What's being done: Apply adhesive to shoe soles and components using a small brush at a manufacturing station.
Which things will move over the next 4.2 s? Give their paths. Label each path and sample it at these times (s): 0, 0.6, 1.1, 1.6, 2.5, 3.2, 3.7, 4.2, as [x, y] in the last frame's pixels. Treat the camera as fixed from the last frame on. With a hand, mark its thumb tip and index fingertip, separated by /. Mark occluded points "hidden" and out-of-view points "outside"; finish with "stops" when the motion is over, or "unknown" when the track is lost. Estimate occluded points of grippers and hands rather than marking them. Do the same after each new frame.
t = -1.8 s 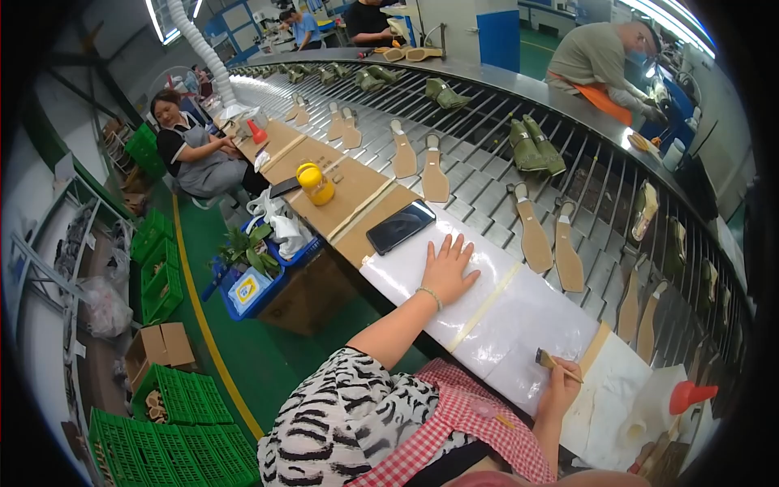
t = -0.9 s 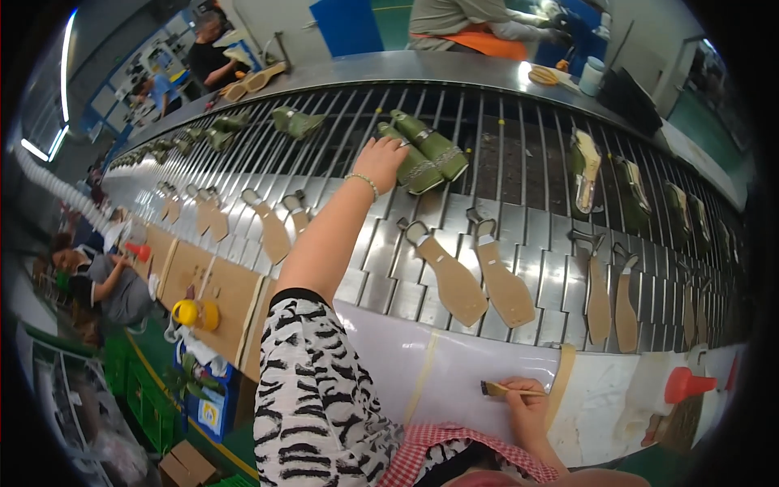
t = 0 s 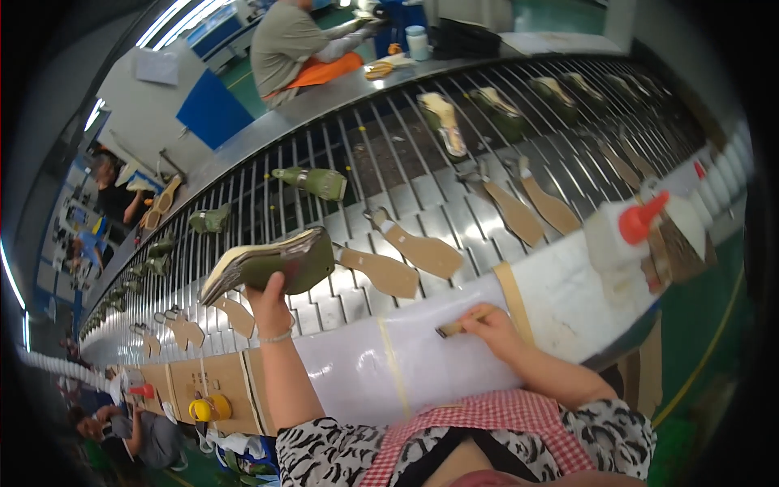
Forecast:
small wooden-handled glue brush: [463, 324] [644, 289] [621, 284] [628, 289] [585, 388] [556, 401] [558, 407] [553, 412]
shoe upper on green last: [273, 263] [451, 367] [490, 379] [494, 372] [520, 397] hidden hidden [516, 392]
left hand: [278, 274]/[262, 255] [411, 345]/[391, 316] [468, 356]/[442, 328] [475, 355]/[451, 326] [502, 380]/[494, 365] unknown
right hand: [464, 324]/[463, 320] [642, 293]/[645, 288] [621, 288]/[623, 284] [630, 289]/[629, 285] [587, 393]/[586, 382] [549, 409]/[550, 404] [550, 413]/[553, 408] [543, 415]/[548, 410]

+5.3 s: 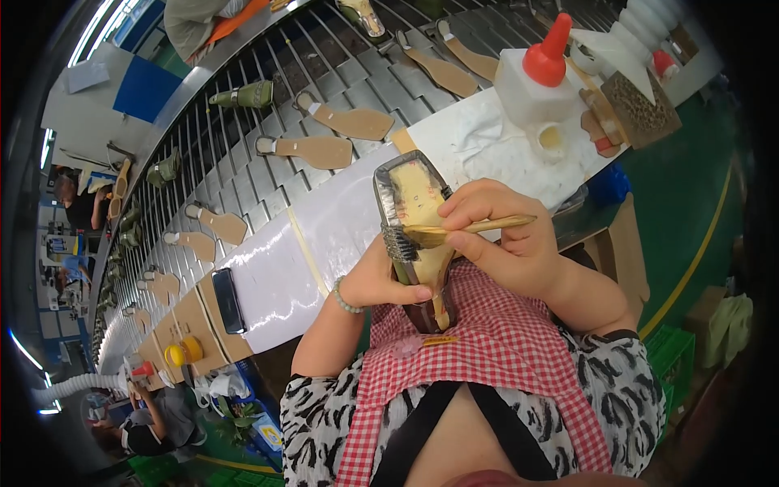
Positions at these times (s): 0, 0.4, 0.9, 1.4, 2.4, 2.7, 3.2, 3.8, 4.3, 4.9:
small wooden-handled glue brush: [469, 228] [474, 229] [474, 249] [477, 262] [492, 194] [490, 187] [462, 170] [437, 145] [449, 138] [477, 164]
shoe upper on green last: [417, 240] [423, 246] [423, 249] [425, 252] [389, 238] [336, 226] [249, 85] [293, 52] [294, 59] [294, 59]
shoe upper on green last: [243, 96] [243, 96] [243, 96] [243, 96] [243, 96] [243, 96] [243, 96] [243, 96] [238, 90] [191, 194]
left hand: [428, 296]/[437, 229] [434, 301]/[443, 233] [433, 303]/[442, 234] [433, 305]/[444, 243] [375, 248]/[382, 209] [305, 216]/[334, 190] [255, 79]/[250, 72] [281, 61]/[275, 51] [256, 92]/[256, 79] [252, 177]/[249, 159]
right hand: [460, 238]/[458, 228] [465, 244]/[465, 234] [460, 255]/[462, 241] [469, 270]/[467, 261] [490, 204]/[491, 187] [487, 194]/[486, 178] [459, 175]/[460, 165] [434, 152]/[439, 145] [449, 135]/[455, 131] [477, 165]/[480, 155]

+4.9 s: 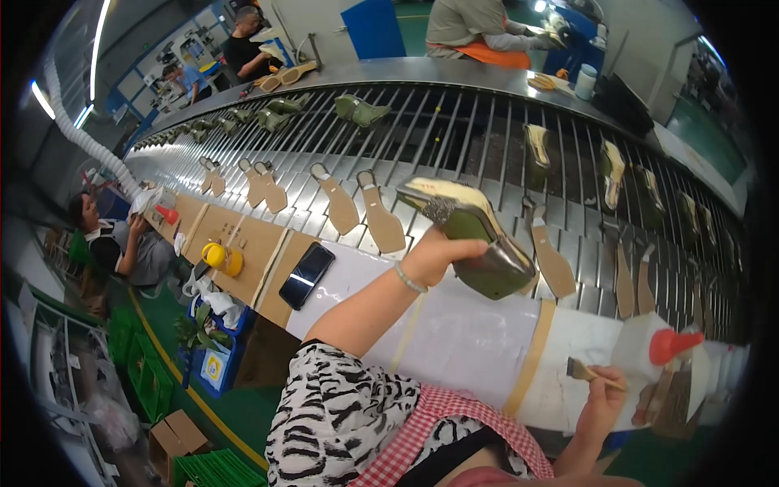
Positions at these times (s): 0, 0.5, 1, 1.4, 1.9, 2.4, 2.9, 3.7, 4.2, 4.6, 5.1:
small wooden-handled glue brush: [595, 376] [637, 395] [621, 379] [624, 387] [620, 381] [559, 425] [517, 420] [505, 432] [521, 428] [561, 392] [526, 408]
shoe upper on green last: [469, 234] [477, 330] [477, 338] [488, 346] [480, 358] [493, 395] [485, 392] [479, 392] [466, 380] [471, 357] [485, 387]
left hand: [480, 245]/[484, 224] [483, 348]/[491, 305] [484, 351]/[487, 313] [490, 363]/[502, 320] [485, 376]/[498, 327] [495, 401]/[500, 355] [488, 405]/[489, 354] [484, 404]/[485, 354] [479, 386]/[483, 337] [464, 350]/[486, 328] [468, 412]/[498, 381]
right hand: [596, 378]/[600, 372] [635, 398]/[640, 395] [619, 384]/[622, 382] [624, 387]/[626, 383] [626, 383]/[620, 384] [557, 431]/[561, 419] [509, 424]/[511, 415] [495, 435]/[499, 429] [508, 435]/[514, 426] [571, 394]/[568, 385] [517, 407]/[523, 403]

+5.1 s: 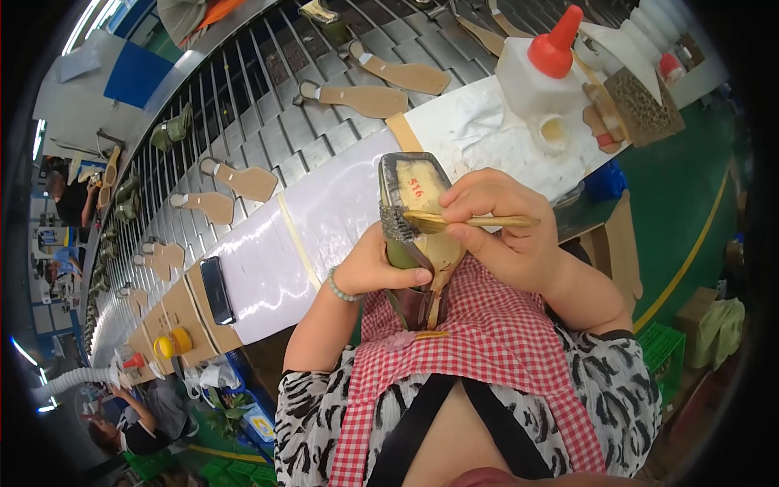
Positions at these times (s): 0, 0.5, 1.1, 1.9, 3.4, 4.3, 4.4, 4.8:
small wooden-handled glue brush: [469, 220] [487, 210] [486, 240] [473, 190] [402, 198] [395, 203] stops
shoe upper on green last: [420, 237] [432, 242] [431, 246] [290, 171] [263, 61] stops
left hand: [428, 276]/[435, 221] [433, 287]/[447, 231] [432, 291]/[449, 237] [253, 162]/[276, 142] [296, 204]/[285, 193] [288, 189]/[284, 194] stops
right hand: [459, 228]/[457, 218] [475, 226]/[476, 214] [476, 254]/[477, 244] [475, 191]/[472, 185] [401, 199]/[401, 192] [394, 204]/[391, 201] [395, 204]/[391, 201] [390, 209]/[390, 203]

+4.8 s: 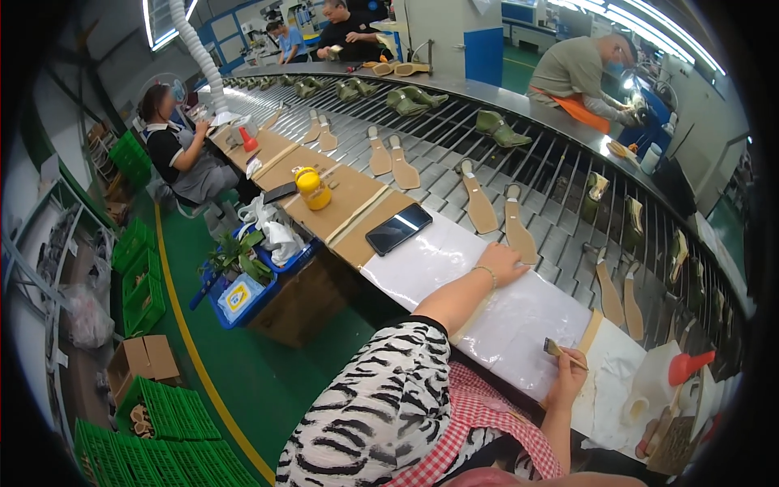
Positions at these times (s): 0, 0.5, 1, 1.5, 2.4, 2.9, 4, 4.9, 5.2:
small wooden-handled glue brush: [565, 354] [562, 355] [560, 353] [559, 353] [555, 351] [555, 350] [549, 350] [536, 345] [536, 343]
left hand: [525, 268]/[515, 263] [521, 267]/[513, 262] [519, 266]/[511, 262] [518, 266]/[509, 261] [514, 264]/[503, 261] [513, 264]/[503, 260] [508, 263]/[500, 259] [496, 260]/[491, 256] [496, 257]/[492, 252]
right hand: [564, 353]/[565, 350] [561, 353]/[562, 350] [559, 353]/[559, 349] [557, 352]/[558, 348] [554, 350]/[555, 346] [553, 349]/[554, 345] [547, 351]/[550, 346] [535, 345]/[535, 340] [534, 342]/[534, 338]

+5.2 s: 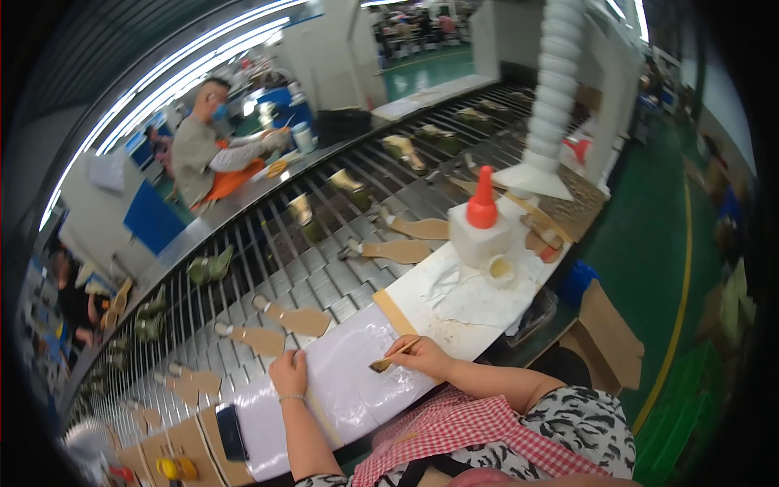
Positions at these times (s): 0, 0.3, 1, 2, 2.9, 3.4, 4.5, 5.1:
small wooden-handled glue brush: [394, 354] [386, 354] [388, 356] [371, 358] [362, 342] [509, 267] [505, 279] [515, 273]
shoe upper on green last: [211, 269] [211, 269] [211, 269] [211, 269] [204, 302] [235, 358] [322, 377] [351, 401]
left hand: [301, 354]/[296, 354] [295, 358]/[292, 358] [292, 360]/[290, 360] [217, 316]/[210, 305] [210, 324]/[196, 305] [202, 364]/[217, 346] [358, 383]/[319, 355] [340, 386]/[341, 367]
right hand: [392, 357]/[389, 355] [382, 359]/[381, 356] [382, 365]/[381, 362] [372, 361]/[369, 355] [364, 347]/[364, 343] [505, 274]/[508, 268] [509, 273]/[508, 274] [528, 267]/[521, 269]

